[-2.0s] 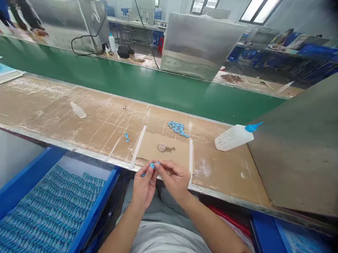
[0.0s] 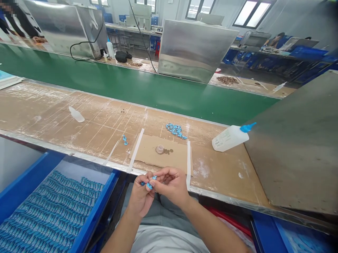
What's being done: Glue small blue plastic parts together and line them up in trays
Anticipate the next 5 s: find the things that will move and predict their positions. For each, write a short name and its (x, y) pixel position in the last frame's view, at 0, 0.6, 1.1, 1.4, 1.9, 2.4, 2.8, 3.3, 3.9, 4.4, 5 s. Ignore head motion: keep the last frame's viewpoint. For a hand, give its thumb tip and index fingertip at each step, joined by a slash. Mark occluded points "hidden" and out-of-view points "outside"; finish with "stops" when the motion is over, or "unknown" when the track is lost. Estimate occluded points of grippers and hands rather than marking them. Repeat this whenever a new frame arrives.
blue plastic disc with stem: (150, 186) (151, 185) (154, 173) (148, 169) (126, 151) (127, 145) stops
blue plastic disc: hidden hidden hidden hidden (118, 184) (118, 183) (122, 181) (138, 173) (150, 173) (156, 175) (153, 172)
blue plastic disc: hidden hidden hidden hidden (113, 180) (113, 179) (117, 178) (131, 179) hidden hidden hidden
right hand: (151, 185)/(154, 176) (152, 187)/(155, 176) (157, 175)/(161, 173) (149, 171)/(152, 168) (128, 149)/(129, 147) (127, 147)/(129, 143) (124, 188)/(121, 182) (140, 174)/(143, 165) (152, 177)/(151, 167) (160, 180)/(158, 176) (170, 165)/(168, 162)

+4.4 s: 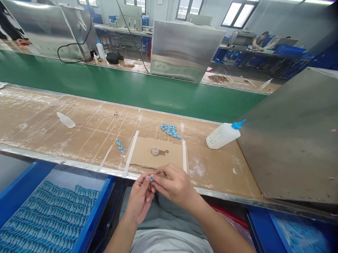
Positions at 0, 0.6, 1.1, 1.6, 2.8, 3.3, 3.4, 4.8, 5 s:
blue plastic disc: (151, 179) (149, 175) (147, 173) (146, 174) (146, 173) (142, 175) (142, 175) (149, 171) (148, 171)
small blue plastic stem: hidden (181, 137) (179, 138) (178, 146) (174, 146) (156, 148) (155, 148) (152, 169) (151, 170)
left hand: (149, 177)/(152, 173) (148, 175)/(148, 169) (146, 176)/(145, 170) (145, 176)/(144, 170) (145, 177)/(144, 170) (141, 178)/(140, 172) (141, 178)/(139, 172) (146, 172)/(148, 168) (146, 173)/(149, 169)
right hand: (156, 183)/(153, 179) (165, 167)/(163, 164) (179, 139)/(180, 138) (179, 148)/(177, 147) (174, 148)/(173, 144) (159, 149)/(156, 147) (159, 150)/(155, 148) (156, 173)/(157, 166) (156, 173)/(156, 167)

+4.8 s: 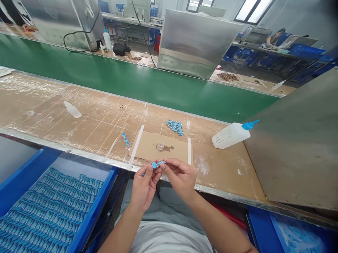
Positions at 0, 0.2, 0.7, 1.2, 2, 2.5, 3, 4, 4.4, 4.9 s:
blue plastic disc: (155, 165) (154, 166) (153, 166) (153, 168) (154, 174) (151, 181) (147, 183) (132, 159) (132, 135) (132, 136)
blue plastic disc: hidden hidden hidden hidden (144, 177) (143, 181) (138, 183) (124, 179) (113, 181) (113, 179)
small blue plastic stem: (161, 163) (160, 163) (158, 166) (157, 167) (158, 168) (156, 174) (151, 173) (136, 153) (134, 147) (132, 142)
left hand: (152, 166)/(154, 163) (152, 167)/(155, 163) (151, 166)/(154, 163) (152, 168)/(154, 164) (153, 175)/(152, 172) (152, 179)/(148, 181) (148, 183)/(144, 180) (126, 166)/(127, 164) (116, 171)/(115, 168) (114, 168)/(115, 168)
right hand: (163, 167)/(164, 161) (162, 168)/(164, 162) (161, 168)/(159, 164) (160, 170)/(158, 166) (157, 174)/(157, 166) (152, 183)/(155, 173) (146, 182)/(149, 171) (132, 156)/(135, 152) (130, 136)/(130, 134) (131, 138)/(132, 134)

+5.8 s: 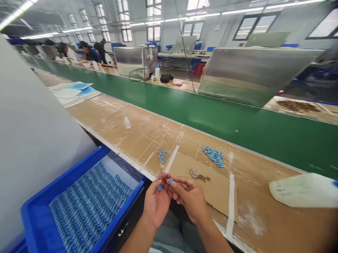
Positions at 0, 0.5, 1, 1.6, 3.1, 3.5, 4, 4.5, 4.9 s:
blue plastic disc: (171, 181) (178, 188) (176, 184) (177, 185) (180, 186) (177, 185) (178, 184) (184, 185) (185, 188)
small blue plastic stem: hidden hidden (225, 165) (222, 166) (205, 169) (200, 170) (198, 170) (204, 176) (194, 190)
left hand: (163, 179)/(165, 173) (176, 187)/(180, 182) (173, 186)/(175, 178) (175, 186)/(175, 179) (178, 188)/(177, 180) (176, 188)/(176, 180) (176, 187)/(176, 180) (183, 188)/(182, 181) (184, 190)/(184, 184)
right hand: (171, 184)/(169, 180) (181, 187)/(182, 185) (224, 168)/(226, 167) (224, 168)/(221, 166) (208, 172)/(204, 168) (202, 172)/(198, 169) (202, 173)/(197, 170) (205, 179)/(206, 174) (195, 195)/(197, 188)

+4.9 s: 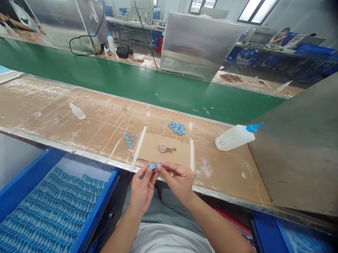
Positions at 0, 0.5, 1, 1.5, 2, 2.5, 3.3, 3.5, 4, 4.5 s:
blue plastic disc: (152, 166) (152, 166) (151, 167) (150, 171) (152, 181) (153, 188) (147, 189) (144, 182) (143, 180) (141, 168)
blue plastic disc: hidden hidden hidden hidden (140, 181) (140, 185) (135, 187) (133, 184) (133, 181) (129, 183)
small blue plastic stem: (158, 165) (157, 165) (155, 166) (155, 168) (157, 173) (157, 177) (152, 178) (151, 173) (149, 172) (147, 168)
left hand: (151, 168)/(151, 163) (151, 168)/(151, 163) (151, 169)/(150, 163) (151, 174)/(149, 167) (155, 184)/(150, 177) (156, 190)/(149, 185) (149, 188)/(143, 185) (146, 182)/(142, 179) (145, 179)/(141, 177) (142, 173)/(143, 166)
right hand: (160, 169)/(161, 163) (159, 169)/(160, 163) (157, 170)/(157, 165) (157, 172)/(155, 167) (156, 180)/(154, 167) (154, 187)/(153, 171) (147, 184)/(147, 174) (147, 179)/(147, 169) (144, 178)/(146, 169) (144, 170)/(148, 163)

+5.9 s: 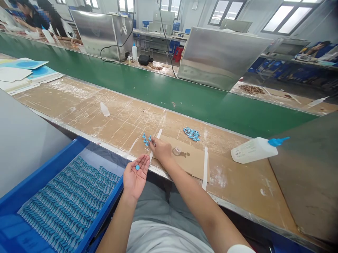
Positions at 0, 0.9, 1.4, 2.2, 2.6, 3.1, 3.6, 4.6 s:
blue plastic disc: (137, 167) (156, 165) (164, 169) (163, 167) stops
small blue plastic stem: hidden hidden hidden hidden (194, 139) (197, 138) (197, 144) (180, 148)
left hand: (138, 162)/(142, 156) (149, 164)/(157, 158) (165, 173)/(164, 165) (165, 171)/(161, 164) (162, 166)/(159, 160) stops
right hand: (151, 142)/(152, 139) (158, 166)/(158, 162) (168, 170)/(169, 161) (177, 163)/(177, 158) (196, 142)/(195, 139) (197, 141)/(194, 140) (198, 144)/(197, 142) (183, 149)/(179, 148)

